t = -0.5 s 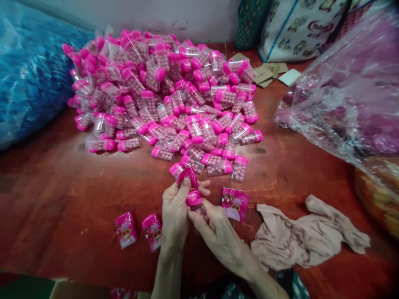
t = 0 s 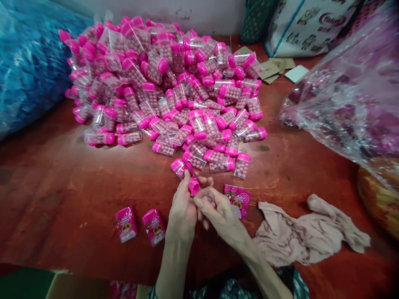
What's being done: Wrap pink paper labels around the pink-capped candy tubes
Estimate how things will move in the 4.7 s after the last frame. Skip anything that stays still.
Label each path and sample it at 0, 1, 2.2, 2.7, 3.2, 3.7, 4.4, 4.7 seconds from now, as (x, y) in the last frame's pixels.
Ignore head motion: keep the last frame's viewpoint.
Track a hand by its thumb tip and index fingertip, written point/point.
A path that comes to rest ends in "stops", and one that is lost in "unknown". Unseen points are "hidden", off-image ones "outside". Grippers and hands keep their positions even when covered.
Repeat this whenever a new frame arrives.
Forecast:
pink printed label sleeve: (188, 173) (189, 167) (195, 166) (204, 171) (203, 165) (201, 170) stops
pink-capped clear candy tube: (201, 193) (199, 193) (208, 191) (211, 199) (212, 194) (215, 195) (211, 195) (210, 194)
left hand: (189, 169)/(197, 177) (192, 169)/(204, 175) (198, 169)/(207, 171) (204, 171)/(212, 171) (207, 165)/(218, 175) (207, 171)/(217, 176) (208, 174)/(216, 179) (210, 182)/(219, 185)
right hand: (198, 197)/(197, 203) (199, 202)/(189, 192) (205, 199)/(201, 193) (208, 207)/(201, 199) (208, 204)/(210, 211) (209, 200)/(209, 208) (206, 197)/(199, 201) (209, 193)/(207, 194)

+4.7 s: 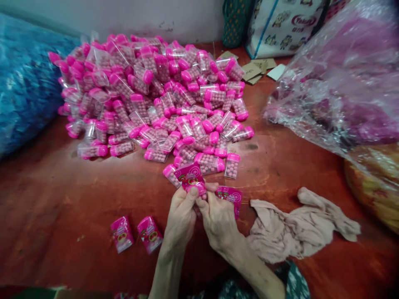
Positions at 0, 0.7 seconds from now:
pink printed label sleeve: (190, 177) (210, 178)
pink-capped clear candy tube: (199, 197) (209, 213)
left hand: (197, 185)/(207, 188) (215, 192)/(215, 189)
right hand: (198, 196)/(199, 197) (215, 182)/(208, 188)

